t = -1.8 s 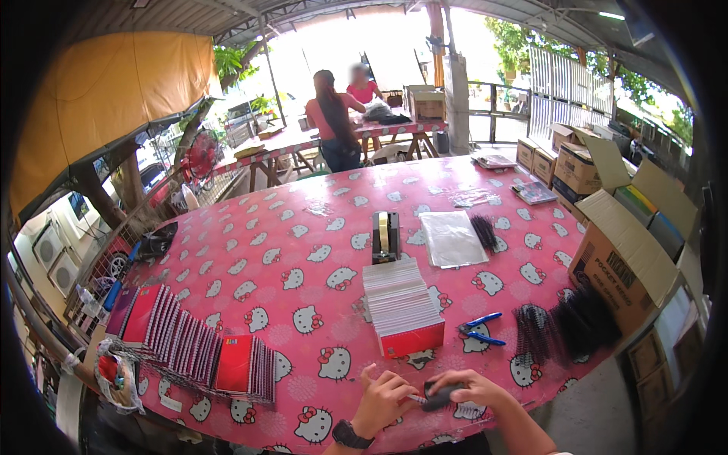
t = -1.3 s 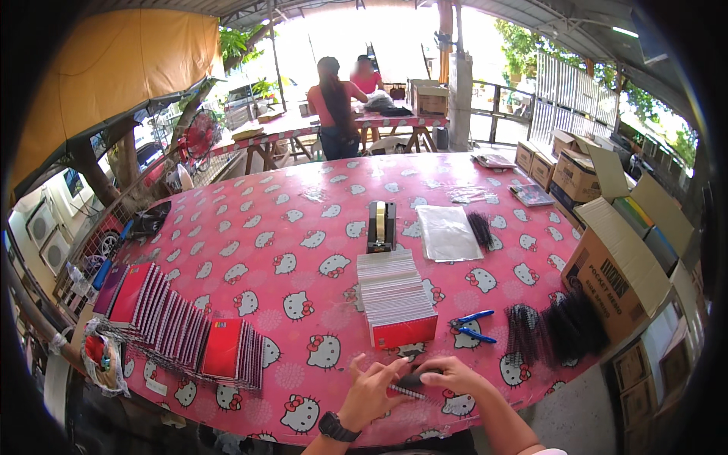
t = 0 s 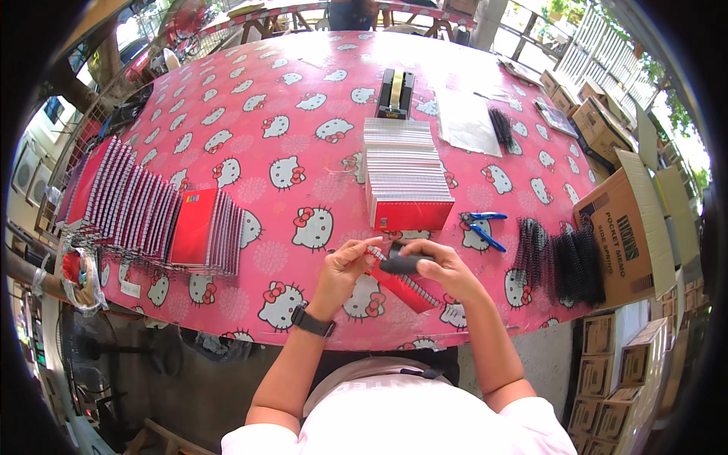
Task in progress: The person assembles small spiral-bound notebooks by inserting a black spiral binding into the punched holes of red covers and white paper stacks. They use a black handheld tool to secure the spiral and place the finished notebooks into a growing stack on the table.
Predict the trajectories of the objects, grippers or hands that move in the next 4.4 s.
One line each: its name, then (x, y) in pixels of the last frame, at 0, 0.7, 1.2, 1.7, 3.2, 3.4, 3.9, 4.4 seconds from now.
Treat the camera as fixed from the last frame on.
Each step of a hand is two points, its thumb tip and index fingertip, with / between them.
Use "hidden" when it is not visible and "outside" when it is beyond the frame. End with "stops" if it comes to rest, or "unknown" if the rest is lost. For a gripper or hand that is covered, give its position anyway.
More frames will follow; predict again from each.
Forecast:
red spiral notebook: (402, 286) (404, 292) (390, 303) (209, 220) (190, 220) stops
red notebook with white pages: (413, 216) (413, 216) (413, 216) (413, 216) (399, 213) (396, 211) (336, 278) (369, 275)
black handheld tool: (404, 263) hidden hidden (449, 275) stops
left hand: (372, 260)/(380, 241) (395, 269)/(397, 257) (394, 269)/(391, 254) (177, 239)/(171, 228) (210, 241)/(190, 225) (269, 241)/(231, 214) (330, 278)/(319, 257) (356, 277)/(366, 267)
right hand: (422, 261)/(407, 253) (406, 271)/(411, 253) (395, 265)/(401, 260) (368, 376)/(322, 355) (410, 206)/(410, 188) (404, 208)/(405, 194) (359, 284)/(362, 272) (514, 231)/(523, 224)

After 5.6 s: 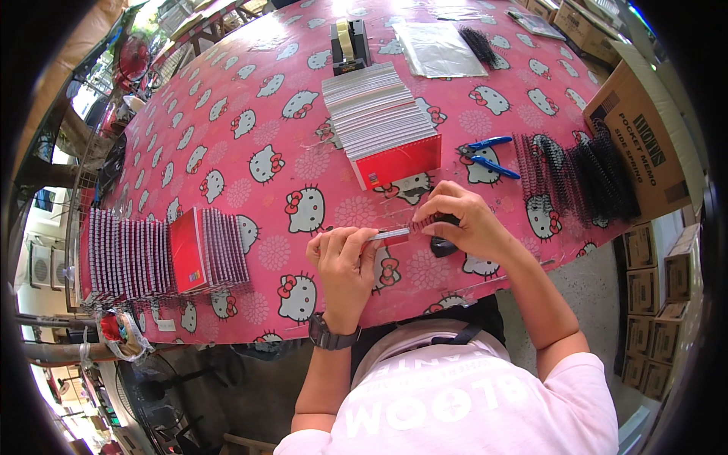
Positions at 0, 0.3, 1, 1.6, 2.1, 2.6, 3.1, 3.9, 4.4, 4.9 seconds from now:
red notebook with white pages: (379, 238) (379, 239) (362, 244) (362, 253) (370, 258) (382, 269) (387, 275) (413, 270) (408, 264) (396, 266)
black handheld tool: (444, 242) (444, 242) (444, 242) (449, 223) (453, 220) (429, 242) (422, 254) (440, 251) (425, 237) (408, 240)
black spiral coil: (435, 221) (433, 225) (422, 234) (420, 251) (428, 261) (441, 265) (439, 276) (445, 272) (443, 263) (416, 267)
left hand: (377, 240)/(373, 233) (379, 242)/(371, 232) (399, 245)/(390, 227) (412, 258)/(405, 241) (386, 263)/(378, 253) (395, 273)/(388, 263) (397, 276)/(390, 269) (407, 274)/(403, 264) (398, 273)/(393, 242) (384, 263)/(354, 215)
right hand: (427, 229)/(419, 217) (425, 232)/(418, 223) (423, 247)/(405, 211) (450, 237)/(442, 196) (461, 241)/(435, 218) (428, 265)/(417, 236) (424, 276)/(411, 245) (455, 274)/(424, 238) (439, 270)/(422, 241) (420, 260)/(402, 236)

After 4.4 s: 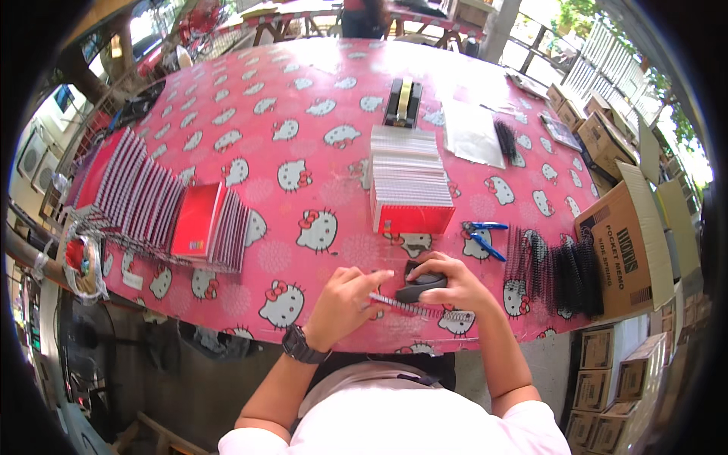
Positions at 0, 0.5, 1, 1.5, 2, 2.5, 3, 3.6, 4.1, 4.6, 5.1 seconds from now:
red notebook with white pages: (396, 305) (381, 302) (383, 306) (384, 306) (388, 288) (385, 292) (382, 300) (387, 309) (257, 274) (209, 226) (196, 221)
black handheld tool: (420, 284) (406, 283) (396, 278) (416, 266) (432, 259) stops
black spiral coil: (425, 312) (405, 308) (407, 312) (387, 281) (383, 274) (382, 277) (378, 277) (325, 264) (278, 251) (253, 241) (228, 231)
left hand: (383, 311)/(390, 282) (374, 298)/(366, 249) (349, 289)/(353, 275) (357, 278)/(362, 269) (369, 273)/(373, 263) (363, 277)/(363, 268) (362, 279)/(361, 272) (371, 286)/(367, 276) (224, 223)/(231, 230) (228, 185)/(224, 183) (294, 191)/(288, 148)
right hand: (424, 314)/(412, 288) (413, 301)/(397, 280) (403, 295)/(386, 275) (407, 288)/(418, 251) (377, 290)/(378, 258) (378, 283)/(378, 261) (371, 289)/(377, 271) (378, 287)/(381, 279) (444, 272)/(454, 245) (436, 290)/(444, 267) (425, 285)/(438, 260)

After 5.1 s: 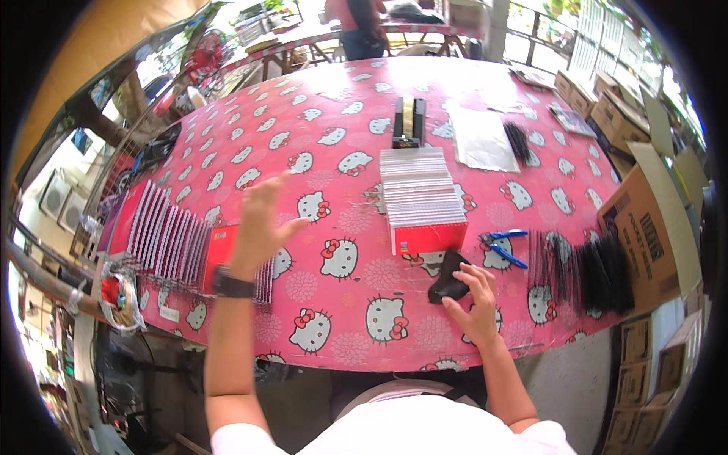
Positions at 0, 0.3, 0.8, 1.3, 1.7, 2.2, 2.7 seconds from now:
red notebook with white pages: (430, 238) (435, 233) (388, 302) (374, 300) (389, 309) stops
black spiral coil: hidden hidden hidden hidden hidden (554, 230) (445, 304)
left hand: (309, 224)/(298, 184) (429, 228)/(432, 212) (374, 305)/(379, 296) (368, 303)/(347, 284) (378, 310)/(393, 300) (393, 308)/(399, 298) (397, 312)/(407, 300)
right hand: (447, 301)/(457, 275) (453, 295)/(459, 280) (400, 309)/(413, 281) (387, 306)/(391, 296) (502, 253)/(505, 250) (541, 229)/(544, 216) (439, 312)/(431, 302)

